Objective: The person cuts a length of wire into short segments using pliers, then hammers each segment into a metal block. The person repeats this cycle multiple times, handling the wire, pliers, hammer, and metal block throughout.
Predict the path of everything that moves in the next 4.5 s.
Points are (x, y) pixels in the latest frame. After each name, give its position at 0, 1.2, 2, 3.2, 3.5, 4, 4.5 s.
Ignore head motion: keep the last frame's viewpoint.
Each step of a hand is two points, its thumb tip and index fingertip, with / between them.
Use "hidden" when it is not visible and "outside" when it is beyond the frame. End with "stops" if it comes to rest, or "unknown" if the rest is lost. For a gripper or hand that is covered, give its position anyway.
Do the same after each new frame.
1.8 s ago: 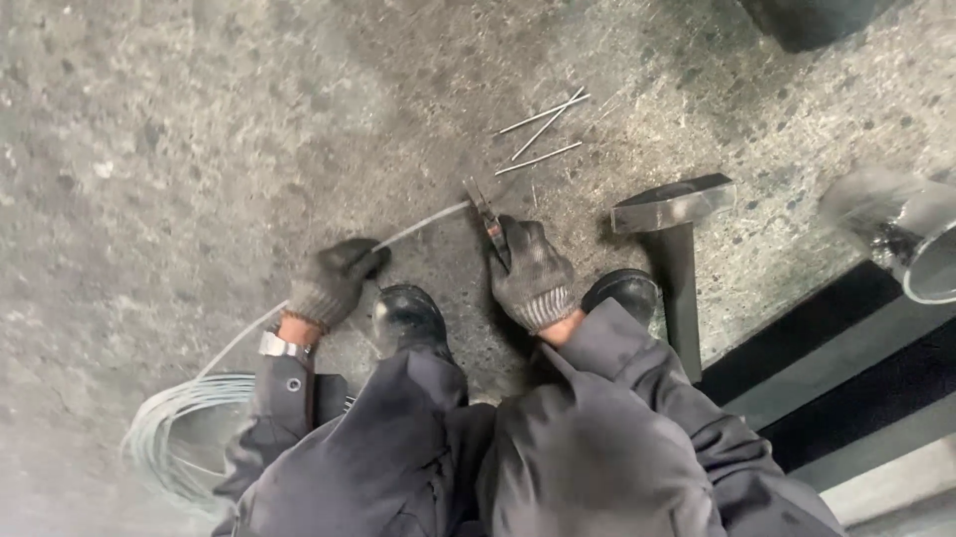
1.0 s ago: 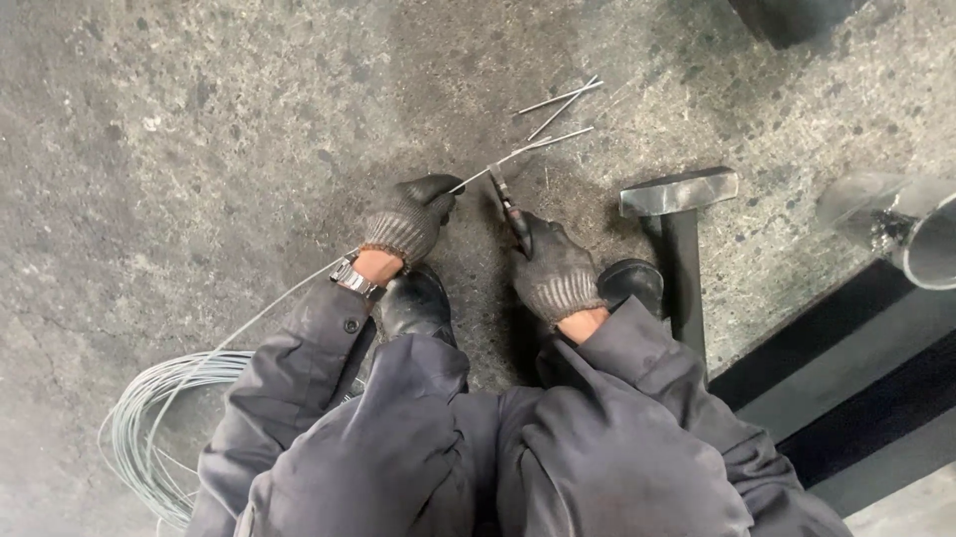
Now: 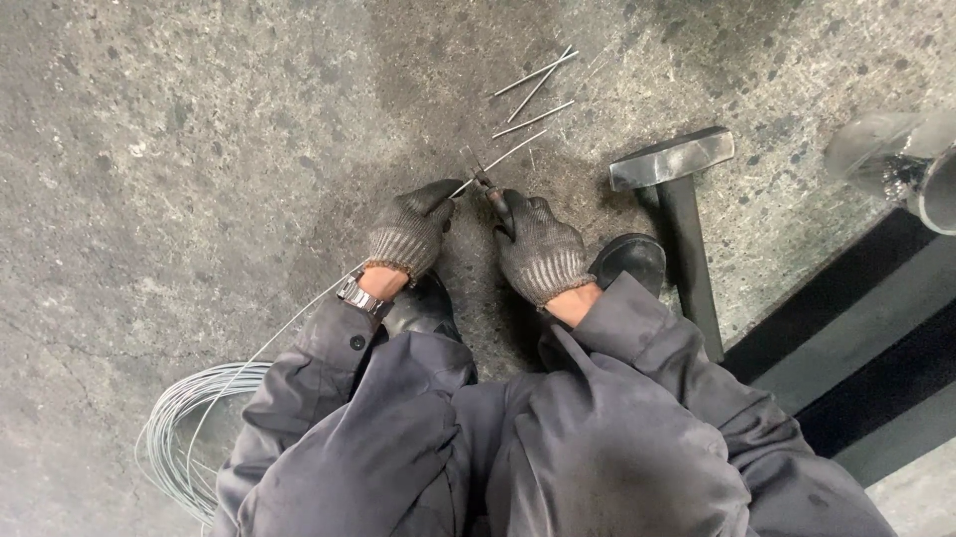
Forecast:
coil of wire: (187, 422) (194, 414) (219, 383) (203, 420) (213, 412) stops
left hand: (455, 200)/(458, 179) (456, 211)/(462, 193) (397, 241)/(401, 238) (451, 187)/(453, 172) (466, 184)/(460, 178) (474, 194)/(463, 196) (473, 189)/(470, 181)
right hand: (500, 235)/(507, 201) (499, 242)/(506, 210) (525, 200)/(515, 178) (505, 239)/(510, 201) (500, 230)/(505, 194) stops

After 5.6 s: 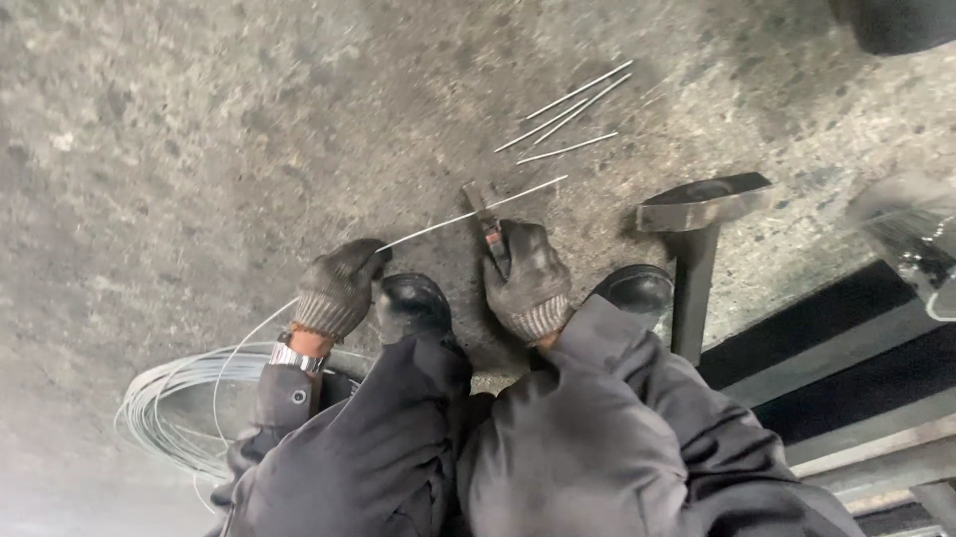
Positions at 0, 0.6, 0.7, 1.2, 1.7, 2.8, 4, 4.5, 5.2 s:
pliers with red and black handles: (491, 233) (479, 218) (485, 207) (471, 226) (463, 227) (465, 234) (468, 235) (467, 237) (469, 269)
coil of wire: (182, 403) (163, 452) (164, 462) (160, 463) (175, 445) (183, 434) (181, 422) (200, 389) (185, 412)
left hand: (378, 259)/(383, 248) (348, 254)/(351, 243) (348, 251)/(348, 237) (398, 228)/(400, 211) (437, 229)/(423, 214) (443, 234)/(435, 225) (433, 240)/(442, 218) (438, 234)/(439, 226) (376, 223)/(363, 200)
right hand: (484, 253)/(501, 227) (480, 261)/(497, 239) (483, 264)/(498, 242) (467, 289)/(475, 250) (464, 274)/(472, 233) (466, 272)/(474, 234) (467, 268)/(477, 236) (465, 264)/(480, 229) (486, 310)/(490, 272)

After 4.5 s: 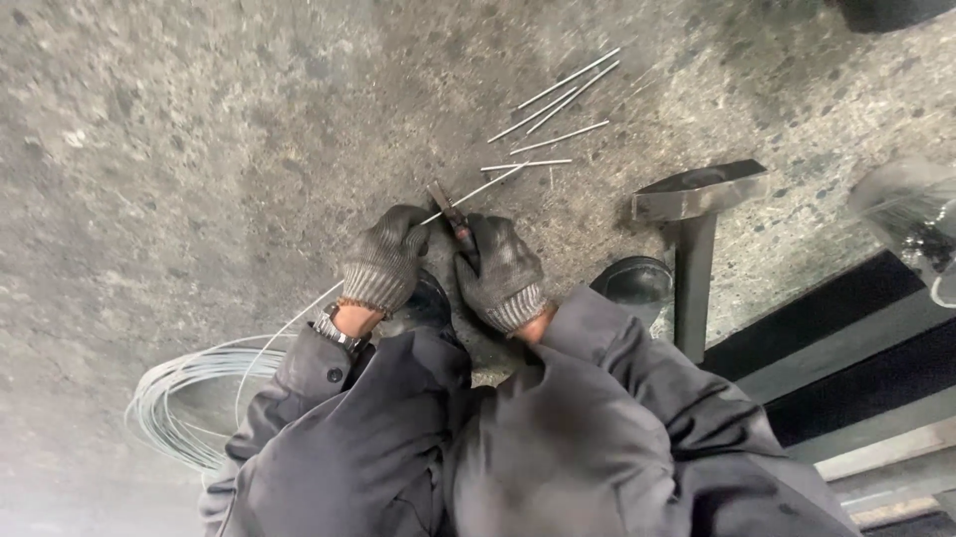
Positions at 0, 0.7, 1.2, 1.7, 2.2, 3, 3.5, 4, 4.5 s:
pliers with red and black handles: (459, 228) (462, 262) (456, 281) stops
hammer: (696, 230) (696, 230) (696, 230) (696, 230) (696, 230) (696, 230) (696, 230) (696, 230) (664, 231)
coil of wire: (191, 395) (179, 419) stops
short wire segment: hidden (497, 151) (497, 151) (480, 136) (496, 117) (487, 145) (686, 108) outside outside
left hand: (426, 226)/(427, 217) (360, 217)/(346, 194) (406, 166)/(397, 152) (397, 148)/(398, 133) (412, 130)/(409, 129) (461, 207)/(458, 207) (711, 240)/(675, 223) (885, 83)/(835, 97) (936, 16)/(887, 72)
right hand: (456, 256)/(470, 219) (480, 303)/(482, 263) (515, 142)/(496, 106) (457, 136)/(468, 124) (519, 141)/(519, 126) (526, 174)/(522, 115) (827, 157)/(809, 117) (765, 221)/(817, 198) (650, 265)/(713, 223)

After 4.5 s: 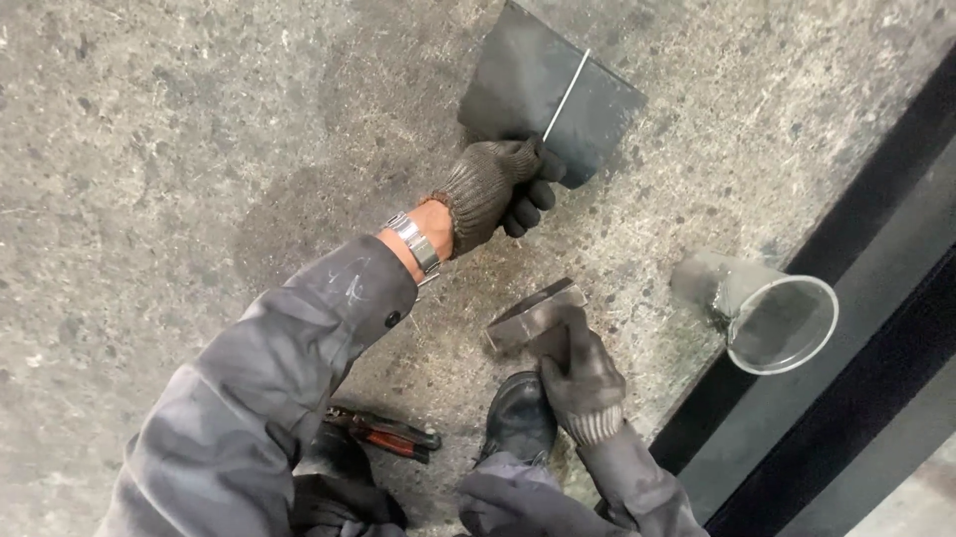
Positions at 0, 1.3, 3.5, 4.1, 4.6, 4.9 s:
hammer: (541, 325) (637, 181) (294, 492) stops
short wire segment: (565, 97) (567, 98) (365, 239) stops
short wire segment: hidden hidden hidden (416, 236) (507, 212) (536, 178)
left hand: (545, 141)/(549, 173) (533, 136)/(543, 161) (233, 261)/(212, 229) (287, 262)/(299, 236) (470, 260)/(475, 267) (508, 226)/(506, 242)
right hand: (537, 356)/(569, 307) (619, 179)/(628, 192) (346, 315)/(347, 291) (412, 231)/(386, 193) (528, 207)/(536, 180) (573, 203)/(585, 174)

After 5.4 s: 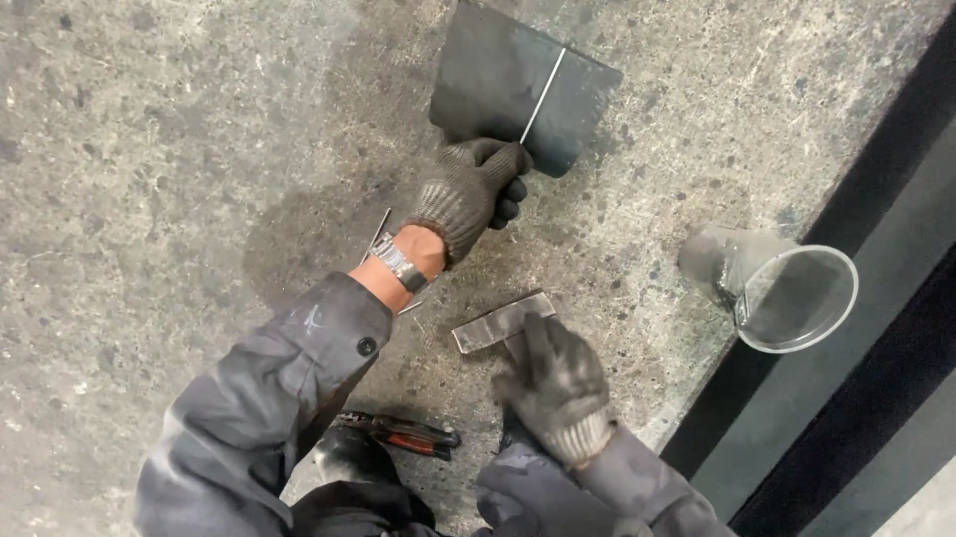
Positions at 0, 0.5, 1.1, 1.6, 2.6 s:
hammer: (511, 331) (592, 318) (505, 158) (571, 177) (596, 298)
right hand: (501, 362)/(523, 309) (562, 351)/(589, 292) (551, 170)/(581, 146) (611, 184)/(630, 159) (583, 292)/(613, 256)

